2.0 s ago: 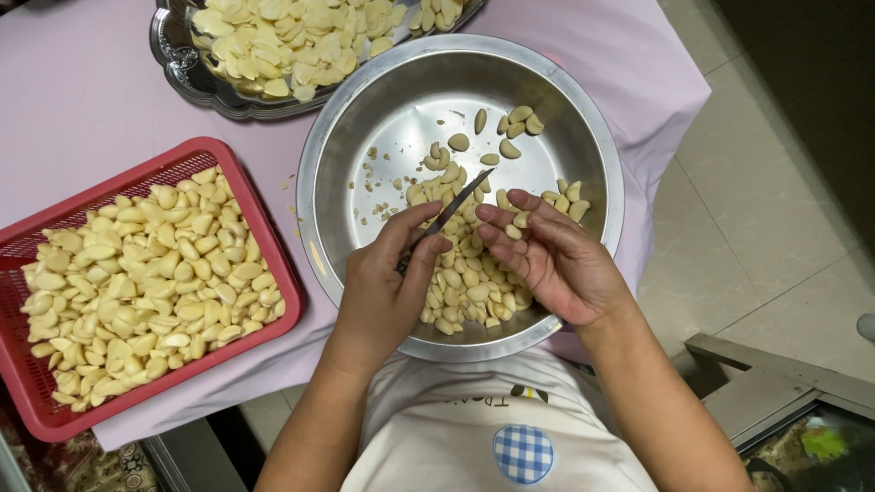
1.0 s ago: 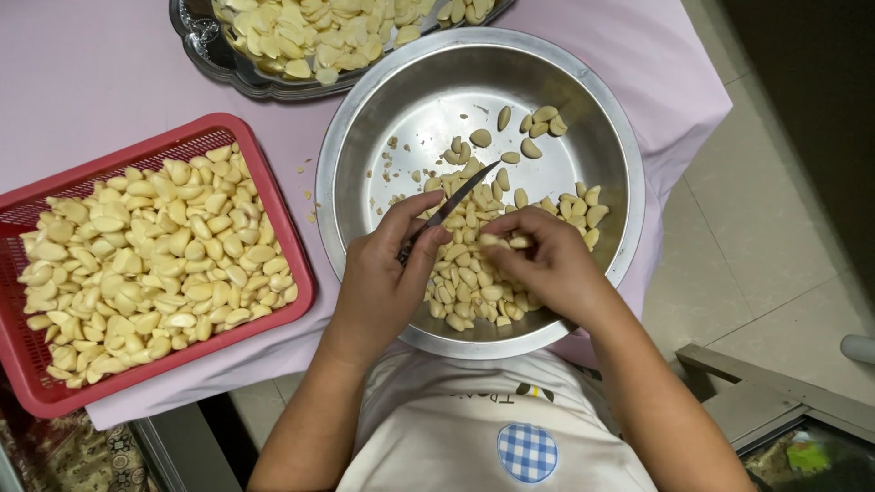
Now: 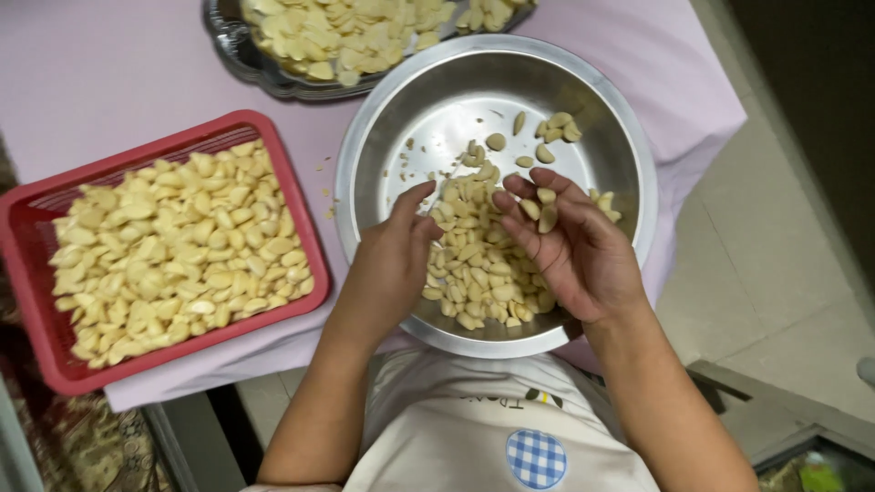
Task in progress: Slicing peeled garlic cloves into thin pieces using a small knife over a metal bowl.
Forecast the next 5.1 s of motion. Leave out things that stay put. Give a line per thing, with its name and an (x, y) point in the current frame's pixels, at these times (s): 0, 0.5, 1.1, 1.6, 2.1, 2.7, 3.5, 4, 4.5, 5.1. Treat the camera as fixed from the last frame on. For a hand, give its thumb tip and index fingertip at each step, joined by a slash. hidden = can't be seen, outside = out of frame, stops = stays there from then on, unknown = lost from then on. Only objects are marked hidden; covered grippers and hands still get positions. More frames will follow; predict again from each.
small paring knife: hidden hidden (430, 203) (400, 209) (236, 194) (224, 191) (454, 204) (479, 202) (484, 211) (478, 229)
peeled garlic clove: hidden hidden hidden hidden hidden hidden (485, 221) (486, 226) (490, 232) (500, 210)
left hand: (425, 226)/(437, 189) (415, 234)/(423, 225) (419, 232)/(427, 190) (404, 234)/(387, 179) (246, 218)/(238, 169) (237, 216)/(222, 172) (454, 224)/(457, 176) (478, 233)/(478, 183) (481, 233)/(489, 182) (464, 236)/(476, 187)
right hand: (555, 207)/(526, 175) (252, 180)/(222, 131) (470, 271)/(466, 245) (528, 215)/(513, 212) (507, 250)/(492, 228) (494, 254)/(485, 229) (504, 230)/(495, 213) (496, 237)/(495, 215) (500, 241)/(499, 222) (510, 227)/(511, 203)

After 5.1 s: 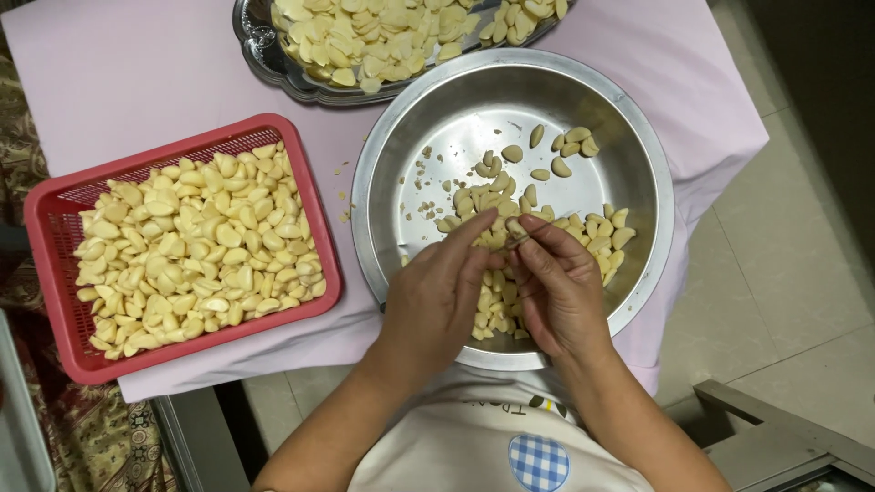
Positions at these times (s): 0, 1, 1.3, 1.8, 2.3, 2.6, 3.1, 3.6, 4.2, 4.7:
small paring knife: (495, 250) (496, 218) (419, 187) (419, 206) (446, 253) (223, 214) (429, 240) (498, 257) (498, 243) (496, 230)
peeled garlic clove: (515, 228) (510, 223) (491, 233) (465, 251) (444, 245) hidden hidden hidden hidden hidden
few peeled garlic cloves: hidden hidden hidden hidden hidden hidden (528, 247) (529, 252) (520, 252) (510, 264)
left hand: (480, 257)/(495, 208) (477, 231)/(492, 204) (447, 197)/(422, 191) (411, 211)/(417, 201) (436, 262)/(450, 235) (242, 227)/(230, 194) (452, 258)/(453, 213) (503, 269)/(513, 233) (513, 264)/(513, 221) (503, 244)/(510, 218)
right hand: (525, 246)/(527, 222) (519, 240)/(523, 221) (503, 244)/(500, 222) (478, 260)/(476, 241) (469, 266)/(474, 237) (584, 241)/(570, 208) (526, 257)/(520, 237) (543, 253)/(524, 234) (514, 269)/(517, 241) (510, 270)/(511, 251)

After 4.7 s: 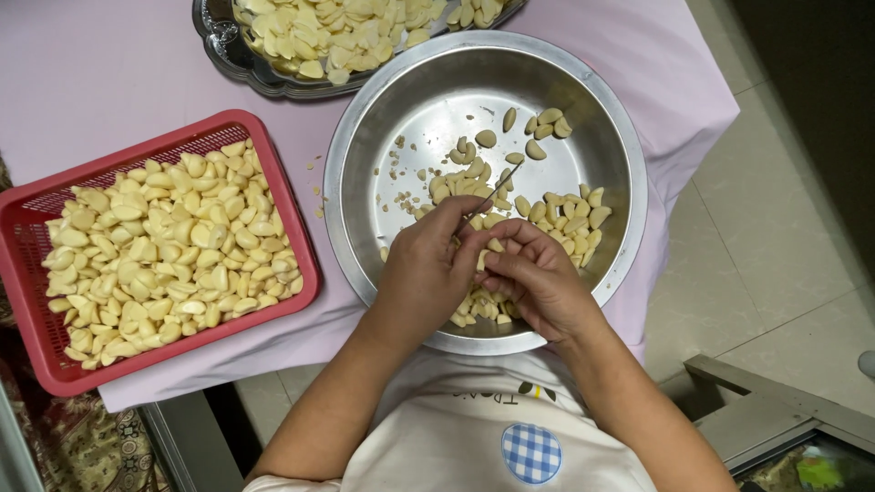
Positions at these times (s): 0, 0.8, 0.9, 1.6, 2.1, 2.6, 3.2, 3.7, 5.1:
small paring knife: (472, 215) (488, 251) (487, 252) (484, 242) (442, 226) (437, 233) (446, 242) (424, 235) (473, 256)
few peeled garlic cloves: (491, 250) (511, 228) (510, 226) (501, 228) (499, 244) (491, 256) (496, 255) (498, 248) (504, 264)
left hand: (480, 229)/(485, 202) (485, 265)/(490, 223) (482, 265)/(489, 223) (476, 258)/(483, 228) (433, 241)/(446, 218) (460, 249)/(457, 206) (458, 249)/(453, 206) (437, 237)/(435, 195) (466, 271)/(476, 237)
right hand: (492, 256)/(492, 237) (512, 240)/(509, 214) (510, 242)/(507, 217) (495, 245)/(493, 223) (488, 256)/(499, 234) (470, 266)/(495, 250) (482, 264)/(498, 243) (488, 254)/(501, 238) (490, 248)/(496, 226)

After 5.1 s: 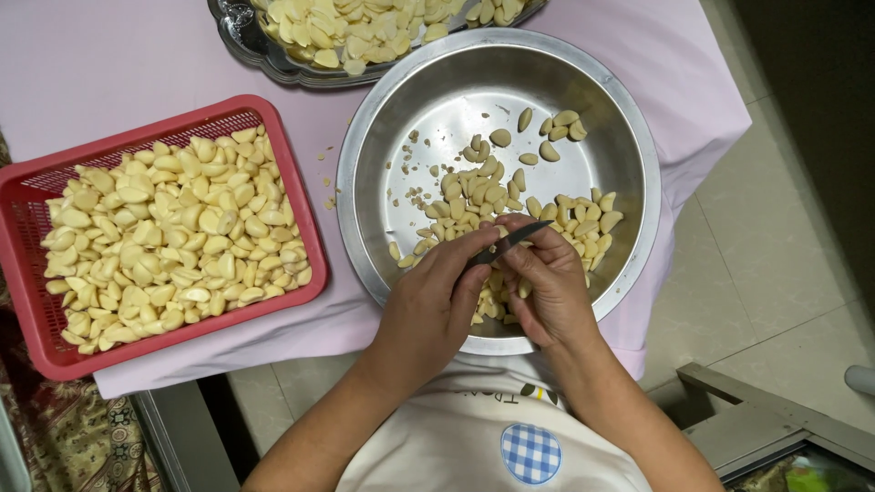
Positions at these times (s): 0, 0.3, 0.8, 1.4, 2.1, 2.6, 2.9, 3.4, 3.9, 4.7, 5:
small paring knife: (492, 251) (494, 254) (488, 245) (456, 225) (391, 199) (392, 203) (414, 214) (443, 219) (489, 255) (506, 258) (516, 252)
few peeled garlic cloves: (517, 262) (510, 243) (523, 261) (520, 255) hidden hidden hidden hidden hidden hidden hidden
few peeled garlic cloves: hidden hidden hidden hidden hidden hidden (501, 265) (539, 239) (525, 240) (528, 248) (535, 258)
left hand: (484, 267)/(496, 233) (481, 267)/(499, 233) (478, 252)/(502, 220) (446, 242)/(463, 204) (392, 212)/(388, 184) (395, 212)/(391, 200) (412, 222)/(417, 188) (431, 232)/(444, 200) (484, 259)/(509, 226) (499, 268)/(521, 224) (492, 274)/(517, 242)
right hand: (505, 245)/(510, 224) (504, 243)/(516, 224) (506, 241)/(517, 220) (523, 238)/(521, 212) (135, 185)/(119, 174) (471, 240)/(462, 218) (497, 278)/(497, 257) (567, 242)/(536, 211) (530, 248)/(523, 212) (519, 254)/(510, 222) (516, 257)/(509, 229)

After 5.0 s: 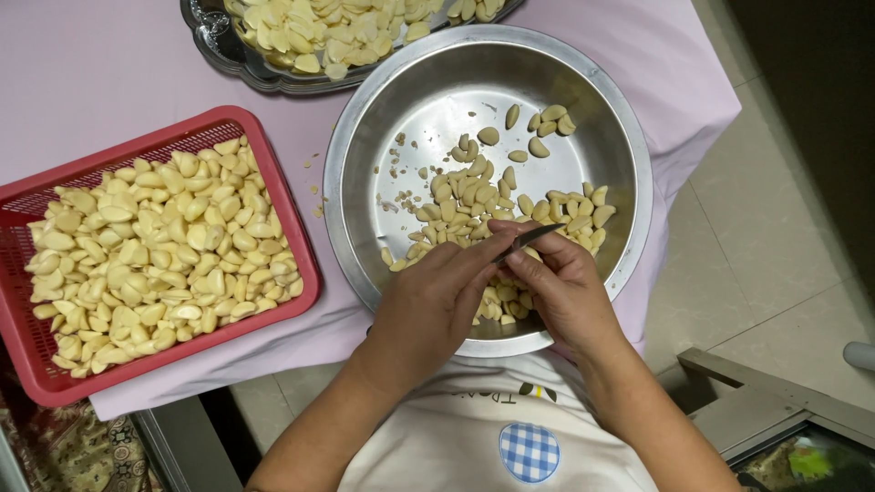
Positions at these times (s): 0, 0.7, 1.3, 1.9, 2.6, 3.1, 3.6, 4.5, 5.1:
small paring knife: (507, 249) (497, 240) (513, 256) (509, 254) (474, 236) (512, 293) (512, 280) (444, 239) (405, 215)
few peeled garlic cloves: (528, 253) (527, 245) (537, 260) (535, 260) (532, 253) (539, 244) (541, 239) hidden hidden
left hand: (484, 272)/(507, 238) (477, 256)/(503, 224) (498, 271)/(522, 240) (495, 267)/(520, 233) (462, 250)/(483, 214) (517, 300)/(530, 257) (500, 293)/(526, 264) (393, 241)/(387, 258) (394, 229)/(405, 212)
right hand: (508, 252)/(500, 224) (512, 250)/(505, 216) (507, 255)/(500, 216) (508, 254)/(498, 217) (554, 244)/(513, 198) (568, 236)/(521, 189) (574, 223)/(528, 183) (178, 235)/(136, 176) (507, 237)/(502, 218)

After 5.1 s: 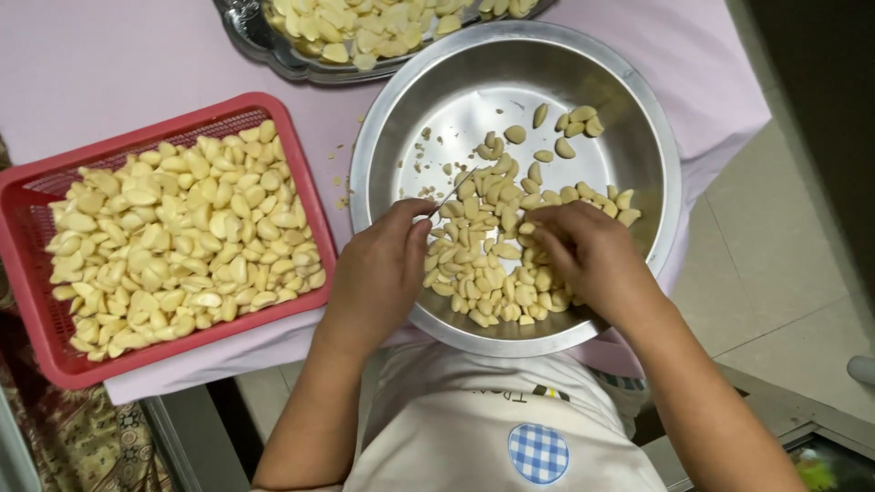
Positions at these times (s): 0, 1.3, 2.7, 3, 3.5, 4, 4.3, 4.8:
small paring knife: (433, 212) (473, 234) (456, 221) (448, 220) (450, 225) (450, 222) (447, 228) (445, 229)
large peeled garlic clove: hidden (546, 231) (624, 55) stops
few peeled garlic cloves: hidden hidden hidden hidden (533, 211) (572, 213) (561, 230) (566, 234)
left hand: (423, 226)/(433, 209) (452, 250)/(470, 234) (436, 247)/(451, 228) stops
right hand: (532, 237)/(527, 218) (566, 220)/(527, 212) (625, 64)/(634, 26) (572, 119)/(561, 103) (533, 231)/(515, 205) (592, 200)/(555, 191) (549, 268)/(549, 248) (542, 245)/(539, 224)

